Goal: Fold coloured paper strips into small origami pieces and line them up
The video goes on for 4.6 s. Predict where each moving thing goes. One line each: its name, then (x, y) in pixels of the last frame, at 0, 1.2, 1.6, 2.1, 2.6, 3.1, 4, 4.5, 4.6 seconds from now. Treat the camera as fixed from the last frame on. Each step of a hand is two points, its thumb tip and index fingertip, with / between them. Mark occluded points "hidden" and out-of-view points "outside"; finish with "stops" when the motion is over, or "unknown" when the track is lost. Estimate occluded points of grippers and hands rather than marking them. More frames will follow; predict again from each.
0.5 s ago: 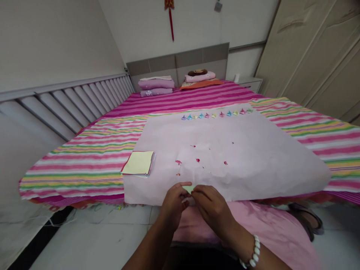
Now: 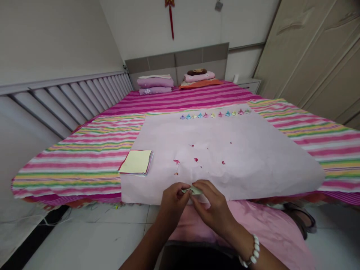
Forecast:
light green origami paper: (192, 191) (197, 183) (195, 182) (187, 185) (191, 192) (187, 186) (189, 186) stops
left hand: (189, 190)/(192, 189) (192, 189)/(193, 193) (192, 188)/(193, 177) (190, 183)/(193, 182) (191, 190)/(192, 187) (185, 186)/(184, 189) (190, 189)/(192, 193) (194, 189)/(192, 177) (195, 189)/(191, 174)
right hand: (196, 194)/(191, 186) (198, 186)/(198, 175) (197, 187)/(195, 173) (202, 184)/(200, 175) (196, 188)/(193, 185) (195, 196)/(198, 189) (198, 191)/(192, 181) (202, 190)/(193, 179) (202, 188)/(193, 178)

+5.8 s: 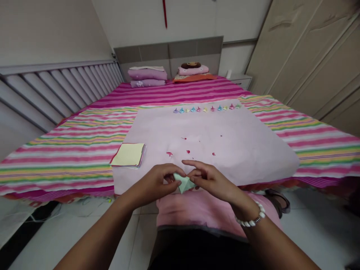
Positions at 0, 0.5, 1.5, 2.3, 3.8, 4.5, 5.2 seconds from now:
light green origami paper: (184, 183) (184, 182) (186, 177) (187, 170) (185, 164) (188, 164) (188, 166)
left hand: (179, 183)/(188, 178) (182, 182)/(180, 177) (181, 184)/(177, 180) (182, 179)/(184, 175) (181, 174)/(182, 173) (181, 173)/(182, 173) (183, 174)/(187, 173)
right hand: (190, 179)/(181, 163) (191, 181)/(186, 176) (192, 181)/(192, 176) (193, 168)/(191, 167) (194, 165)/(187, 160) (194, 172)/(188, 157) (191, 174)/(186, 160)

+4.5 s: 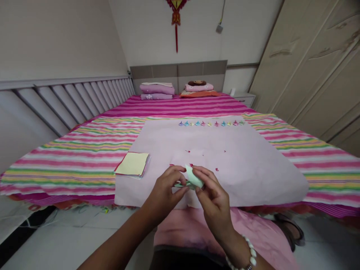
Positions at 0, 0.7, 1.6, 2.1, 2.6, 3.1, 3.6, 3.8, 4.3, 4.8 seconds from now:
light green origami paper: (192, 178) (192, 179) (197, 192) (198, 188) (193, 185) (189, 185) (187, 187) (189, 191) (192, 198) (195, 202)
left hand: (185, 187)/(186, 187) (187, 188)/(190, 187) (192, 199)/(191, 195) (194, 191)/(195, 189) (191, 191)/(196, 185) (186, 191)/(195, 185) (178, 201)/(194, 189) (179, 196)/(193, 193) (186, 198)/(195, 199) (197, 214)/(198, 212)
right hand: (198, 186)/(193, 170) (195, 189)/(191, 174) (207, 205)/(199, 182) (197, 195)/(196, 194) (194, 191)/(193, 185) (192, 193)/(189, 186) (193, 192)/(188, 195) (195, 194)/(189, 199) (203, 202)/(195, 204) (202, 200)/(201, 202)

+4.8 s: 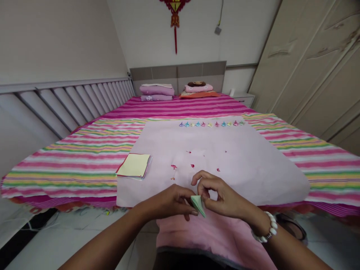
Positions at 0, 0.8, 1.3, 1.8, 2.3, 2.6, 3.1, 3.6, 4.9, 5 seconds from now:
light green origami paper: (197, 203) (197, 203) (197, 193) (196, 188) (196, 189) (196, 189) (196, 196) (193, 193) (191, 194) (188, 192)
left hand: (200, 215)/(201, 213) (199, 212)/(206, 215) (200, 202)/(199, 202) (194, 195)/(197, 186) (196, 189)/(196, 189) (194, 191)/(192, 185) (190, 192)/(194, 186) (184, 189)/(191, 188) (189, 180)/(185, 190) (188, 179)/(185, 189)
right hand: (204, 200)/(204, 203) (201, 202)/(197, 196) (200, 198)/(201, 196) (199, 191)/(202, 190) (197, 192)/(197, 175) (194, 195)/(195, 189) (195, 195)/(195, 198) (191, 197)/(195, 196) (190, 197)/(191, 209) (189, 198)/(191, 208)

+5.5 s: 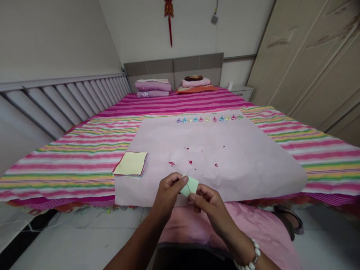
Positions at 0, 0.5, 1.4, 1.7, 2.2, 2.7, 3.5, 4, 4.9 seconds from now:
left hand: (188, 177)/(186, 187) (194, 188)/(186, 180) (189, 190)/(190, 187) (186, 191)/(191, 186) (191, 192)/(188, 190) (183, 187)/(189, 181) (188, 191)/(191, 184) (188, 194)/(189, 178) (186, 194)/(188, 179)
right hand: (190, 194)/(192, 196) (200, 187)/(200, 179) (193, 189)/(195, 187) (194, 189)/(194, 186) (196, 189)/(192, 186) (194, 189)/(194, 182) (198, 189)/(189, 181) (198, 186)/(197, 180) (195, 189)/(194, 183)

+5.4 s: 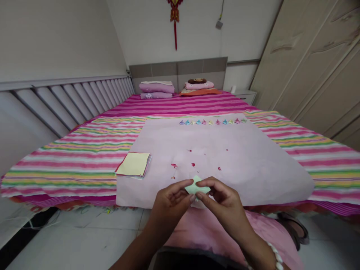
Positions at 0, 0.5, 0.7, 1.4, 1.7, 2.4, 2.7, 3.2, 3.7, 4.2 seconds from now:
light green origami paper: (196, 187) (196, 188) (196, 187) (197, 192) (195, 199) (200, 198) (200, 194) (196, 191) (195, 195) (195, 197)
left hand: (194, 197)/(194, 181) (192, 195)/(193, 183) (191, 193)/(193, 182) (193, 194)/(196, 195) (201, 203)/(198, 205) (198, 198)/(187, 208) (199, 195)/(184, 205) (188, 184)/(191, 196) (195, 191)/(194, 199) (195, 193)/(195, 200)
right hand: (198, 192)/(197, 185) (197, 193)/(196, 182) (199, 192)/(196, 183) (198, 192)/(198, 196) (195, 196)/(196, 205) (203, 192)/(203, 200) (205, 186)/(205, 191) (200, 184)/(195, 185) (197, 187)/(193, 188) (197, 189)/(194, 189)

